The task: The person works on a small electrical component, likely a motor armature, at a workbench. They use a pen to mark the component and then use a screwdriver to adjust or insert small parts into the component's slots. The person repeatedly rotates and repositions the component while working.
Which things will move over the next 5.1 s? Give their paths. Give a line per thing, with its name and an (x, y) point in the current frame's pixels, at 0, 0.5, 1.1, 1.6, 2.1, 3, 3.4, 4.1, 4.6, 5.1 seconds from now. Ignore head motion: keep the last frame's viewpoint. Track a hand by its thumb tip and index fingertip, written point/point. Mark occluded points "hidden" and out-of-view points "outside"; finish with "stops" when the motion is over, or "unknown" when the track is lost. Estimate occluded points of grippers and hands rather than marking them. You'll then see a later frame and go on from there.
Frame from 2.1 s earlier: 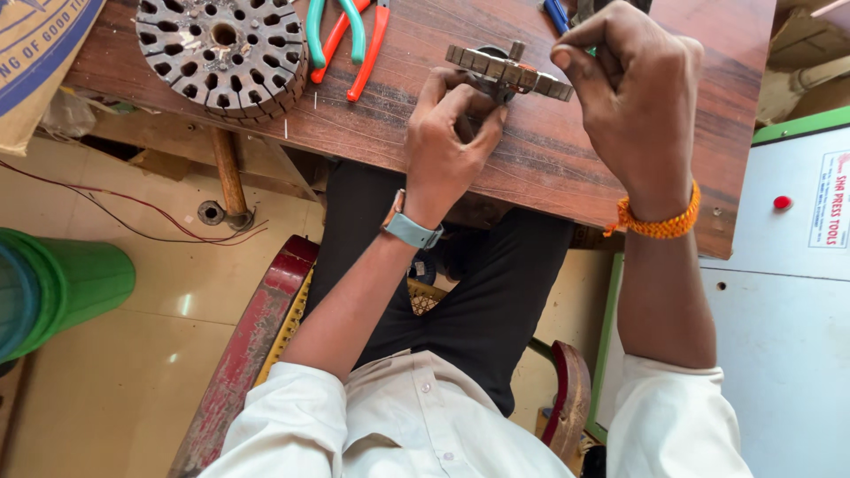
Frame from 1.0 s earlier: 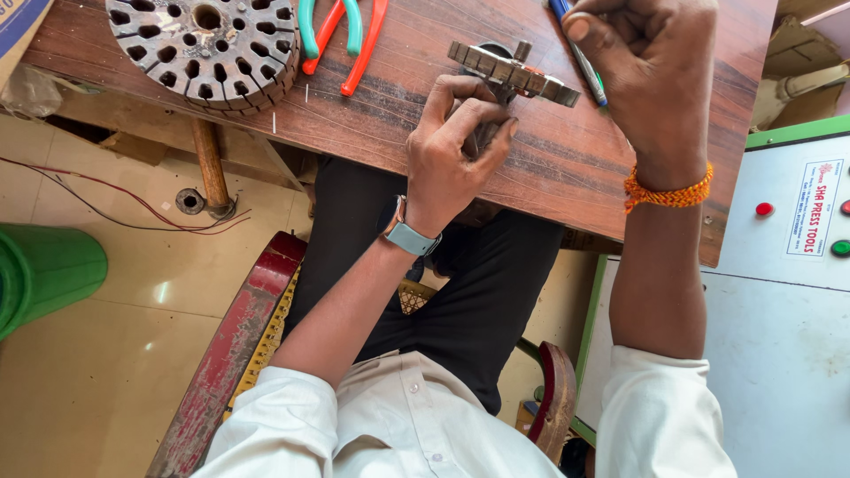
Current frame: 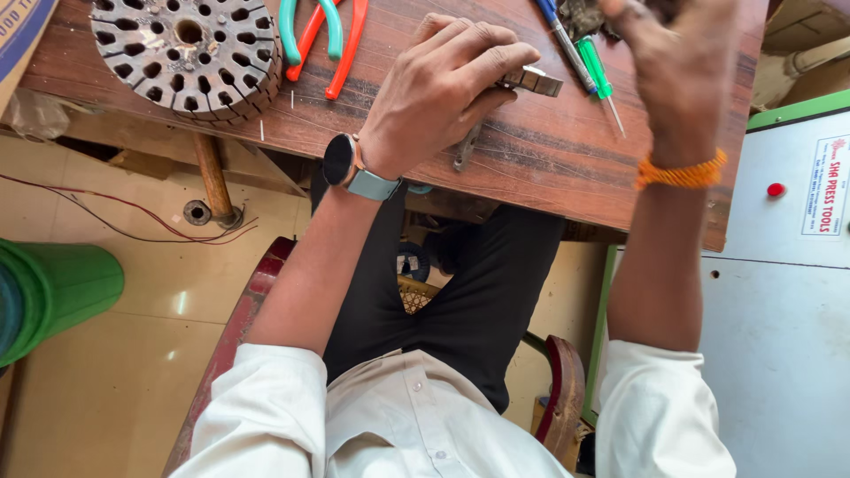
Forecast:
slotted metal motor stator with shaft: (518, 77) (516, 74) (496, 65) (495, 63) (501, 61) (513, 70) (521, 72) (486, 58) (497, 61) (516, 70)
left hand: (505, 95)/(530, 46) (510, 94)/(528, 39) (488, 143)/(495, 124) (488, 101)/(484, 93) (495, 82)/(487, 78) (502, 84)/(522, 42) (494, 88)/(525, 52) (491, 105)/(486, 100) (497, 77)/(490, 74) (495, 84)/(523, 37)
right hand: outside (549, 116)/(551, 118) (510, 172)/(506, 165) (539, 36)/(544, 43) unknown

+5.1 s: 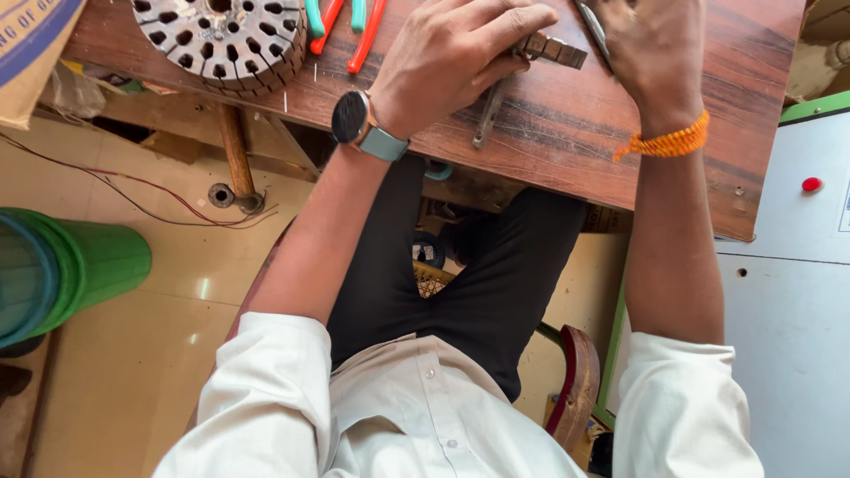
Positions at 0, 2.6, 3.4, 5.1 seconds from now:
left hand: (516, 61)/(546, 9) (531, 61)/(547, 15) (497, 67)/(536, 34) (510, 74)/(529, 19)
right hand: outside (619, 6)/(621, 12) (505, 101)/(510, 104) unknown

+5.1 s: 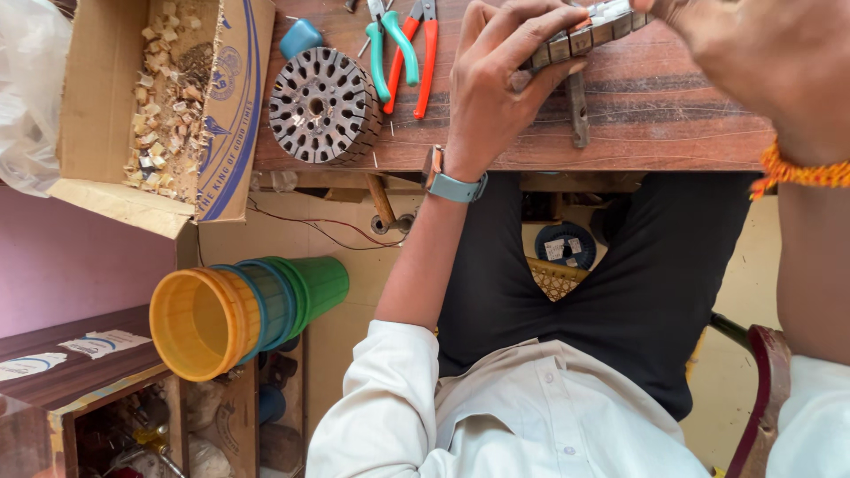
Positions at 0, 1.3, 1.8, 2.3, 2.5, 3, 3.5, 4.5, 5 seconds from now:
slotted metal motor stator with shaft: (584, 36) (552, 43) (566, 41) (585, 42) (577, 42) (577, 40) (587, 40) (549, 39) (563, 37)
left hand: (580, 62)/(578, 5) (559, 91)/(548, 92) (556, 74)/(542, 70) (563, 64)/(566, 15) (562, 69)/(564, 17) (565, 64)/(575, 10) (550, 71)/(579, 20) (559, 78)/(556, 80) (567, 81)/(564, 83)

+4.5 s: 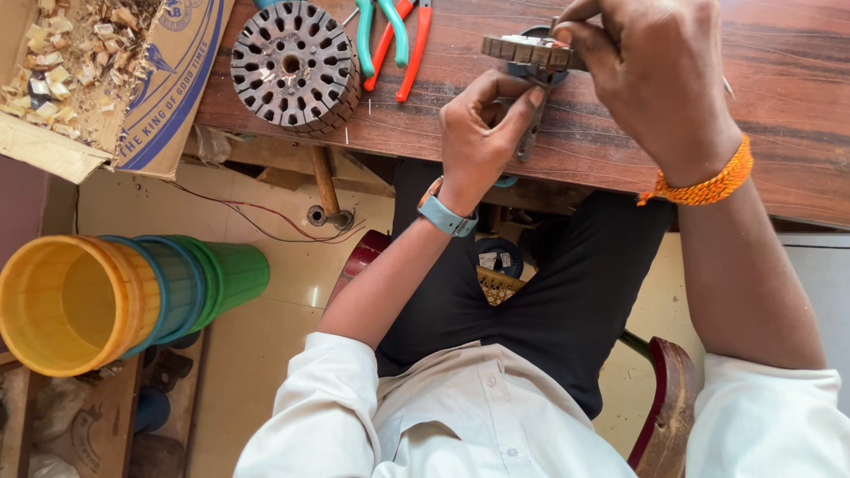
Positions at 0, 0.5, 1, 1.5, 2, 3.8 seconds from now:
slotted metal motor stator with shaft: (534, 53) (549, 53) (556, 55) (581, 60) (578, 58) (586, 58)
left hand: (538, 91)/(533, 93) (546, 95)/(541, 96) (546, 77)/(537, 77) (568, 76)/(579, 30) (543, 89)/(581, 61) (564, 74)/(574, 32)
right hand: (573, 22)/(578, 23) (575, 8)/(596, 9) outside (637, 42)/(651, 43) (562, 122)/(571, 116) unknown

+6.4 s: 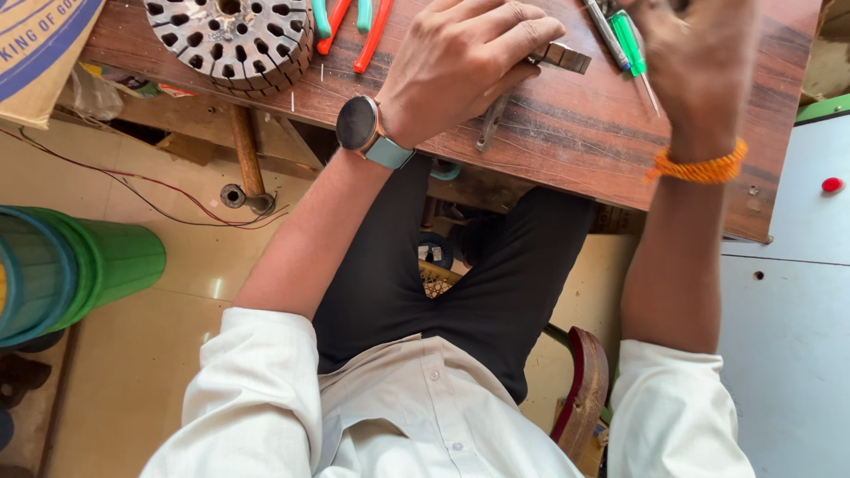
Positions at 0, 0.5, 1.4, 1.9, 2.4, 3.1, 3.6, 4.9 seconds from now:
slotted metal motor stator with shaft: (552, 54) (542, 51) (514, 38) (519, 44) (529, 53) (523, 54) (511, 34) (514, 48)
left hand: (522, 65)/(547, 24) (531, 63)/(546, 22) (516, 79)/(508, 81) (515, 65)/(506, 64) (505, 65)/(534, 17) (483, 71)/(520, 29) (479, 90)/(501, 70) (501, 87)/(497, 88)

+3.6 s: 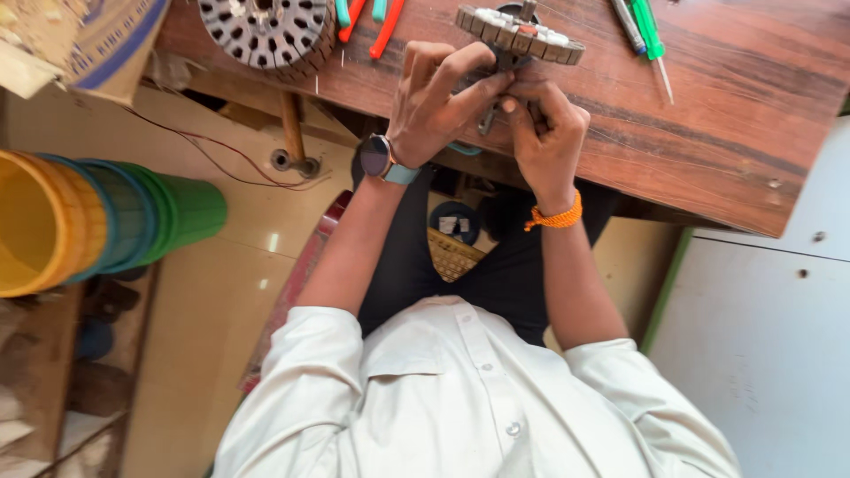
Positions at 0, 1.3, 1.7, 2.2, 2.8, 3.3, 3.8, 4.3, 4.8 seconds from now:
slotted metal motor stator with shaft: (519, 35) (521, 48) (521, 47) (528, 58) (518, 53) (515, 44) (508, 40) (524, 47) (527, 54)
thin copper winding wire: hidden (536, 35) (547, 14) (551, 59) hidden hidden hidden (553, 6) (550, 54)
left hand: (488, 87)/(506, 70) (508, 86)/(504, 86) (515, 68)/(502, 70) (522, 79)/(536, 38) (522, 76)/(539, 30) (507, 116)/(508, 98) (503, 79)/(503, 75) (522, 71)/(513, 44) (517, 73)/(535, 29)
right hand: (508, 96)/(515, 97) (556, 20)/(571, 33) outside/(589, 7) (560, 60)/(563, 55) (546, 78)/(544, 78) (514, 141)/(510, 136) (545, 17)/(546, 16) outside (564, 55)/(565, 53)

